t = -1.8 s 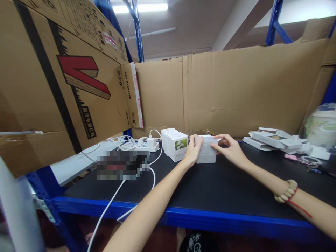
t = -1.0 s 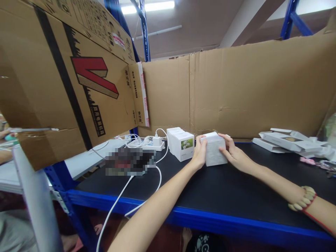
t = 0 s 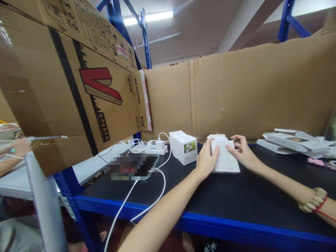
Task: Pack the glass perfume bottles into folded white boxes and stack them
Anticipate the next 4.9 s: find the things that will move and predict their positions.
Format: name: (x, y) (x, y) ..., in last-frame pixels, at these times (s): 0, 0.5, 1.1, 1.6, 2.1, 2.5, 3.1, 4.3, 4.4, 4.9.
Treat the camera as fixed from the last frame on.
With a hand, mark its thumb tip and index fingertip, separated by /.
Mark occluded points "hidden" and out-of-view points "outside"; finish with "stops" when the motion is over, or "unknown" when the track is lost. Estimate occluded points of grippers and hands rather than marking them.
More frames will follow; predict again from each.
white box with pink flower picture: (224, 154) (222, 148) (218, 150) (212, 144) (209, 148) (208, 146) (209, 148) (210, 148) (209, 148) (221, 145)
left hand: (217, 147)/(215, 139) (215, 148)/(221, 141) (217, 147)/(210, 139) (211, 143)/(205, 139) (211, 146)/(205, 141) (210, 146)/(204, 140) (210, 146)/(204, 140) (211, 147)/(205, 140) (211, 148)/(204, 138) (221, 160)/(212, 135)
right hand: (227, 145)/(229, 139) (227, 144)/(218, 140) (223, 148)/(218, 139) (228, 143)/(224, 134) (230, 158)/(221, 147) (230, 158)/(220, 150) (228, 159)/(220, 154) (227, 159)/(232, 161) (226, 159)/(229, 161) (226, 160)/(222, 157)

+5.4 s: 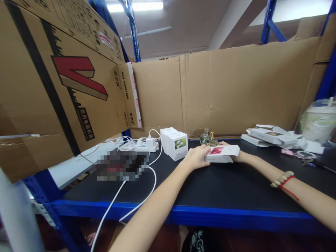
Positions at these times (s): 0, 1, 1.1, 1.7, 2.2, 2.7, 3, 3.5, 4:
white box with pink flower picture: (222, 153) (204, 132) (206, 131) (213, 150) (216, 158) (212, 160) (213, 164) (214, 164) (215, 167)
left hand: (209, 162)/(209, 157) (208, 142)/(203, 139) (208, 143)/(204, 138) (197, 154)/(200, 139) (203, 144)/(196, 136) (202, 143)/(199, 143) (210, 145)/(206, 144) (212, 146)/(207, 144) (212, 148)/(210, 147)

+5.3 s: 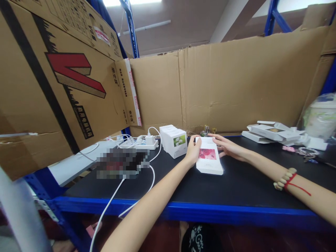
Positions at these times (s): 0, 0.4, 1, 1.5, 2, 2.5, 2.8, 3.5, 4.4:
white box with pink flower picture: (208, 156) (208, 156) (217, 138) (200, 140) (199, 140) (196, 137) stops
yellowish glass perfume bottle with gold top: (214, 132) (214, 132) (214, 132) (214, 132) (215, 141) (224, 139) (223, 137) (222, 133) (222, 133)
green glass perfume bottle with silver top: (205, 132) (205, 132) (205, 132) (205, 132) (205, 132) (205, 132) (205, 132) (205, 132) (215, 138)
left hand: (201, 139)/(201, 138) (201, 139)/(202, 139) (215, 147)/(208, 144) (202, 142)/(196, 134) (199, 142)/(192, 133) (199, 145)/(188, 126) (200, 146)/(190, 127) (200, 145)/(190, 129) (200, 145)/(189, 130)
right hand: (210, 140)/(203, 135) (211, 140)/(209, 140) (215, 140)/(212, 142) (217, 145)/(213, 138) (220, 143)/(215, 145) (226, 142)/(222, 143) (225, 145)/(222, 145) (211, 150)/(207, 144) (214, 139)/(212, 143)

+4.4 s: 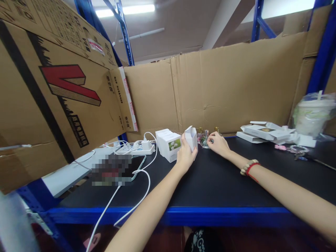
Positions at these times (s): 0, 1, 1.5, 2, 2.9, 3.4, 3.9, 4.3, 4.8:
green glass perfume bottle with silver top: (205, 141) (213, 140) (215, 141) (214, 137) (213, 140) (213, 140) (213, 140) (215, 137) (215, 137)
left hand: (195, 147)/(183, 134) (195, 146)/(185, 133) (194, 147)/(184, 134) (194, 146)/(182, 132) (195, 145)/(189, 131) stops
right hand: (209, 141)/(207, 145) (219, 139)/(219, 143) (220, 138)/(216, 140) (210, 145)/(207, 146) (219, 137)/(220, 142) (215, 142)/(216, 147) (214, 144)/(218, 151) (203, 147)/(199, 145) (201, 144)/(198, 134)

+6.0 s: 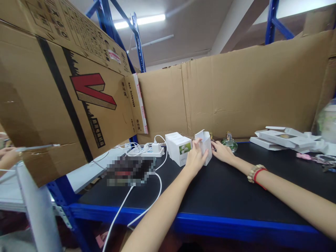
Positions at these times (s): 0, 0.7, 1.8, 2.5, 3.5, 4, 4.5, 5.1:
white box with pink flower picture: (205, 147) (203, 147) (206, 147) (212, 150) stops
pink glass perfume bottle with gold top: (213, 146) (220, 148) (220, 134) (217, 142) hidden hidden hidden hidden
left hand: (206, 150)/(201, 141) (204, 150)/(199, 142) (205, 148)/(197, 135) (206, 149)/(202, 139) (204, 152)/(199, 141) (203, 151)/(200, 141) (204, 150)/(206, 142) (205, 155)/(210, 142)
right hand: (211, 148)/(208, 147) (214, 146)/(218, 137) (214, 137)/(209, 136) (208, 141)/(205, 132) (209, 143)/(204, 140) (214, 139)/(210, 136) (216, 139)/(213, 142) (216, 141)/(211, 141)

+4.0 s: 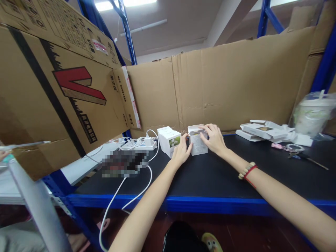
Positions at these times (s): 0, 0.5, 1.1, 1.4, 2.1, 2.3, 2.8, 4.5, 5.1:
white box with pink flower picture: (198, 141) (198, 141) (199, 141) (199, 141) (199, 143) (199, 144) (197, 145) (181, 146) (181, 146)
left hand: (191, 143)/(189, 135) (191, 142)/(194, 135) (192, 147)/(197, 135) (191, 146)/(198, 135) (194, 140)/(196, 136) (192, 139)/(193, 136) (192, 139)/(193, 134) (209, 164)/(206, 153) (214, 171)/(203, 156)
right hand: (201, 133)/(197, 130) (202, 132)/(200, 135) (202, 134)/(198, 134) (201, 129)/(203, 120) (199, 131)/(198, 131) (197, 133)/(196, 133) (199, 132)/(195, 135) (188, 152)/(188, 148) (187, 158)/(187, 153)

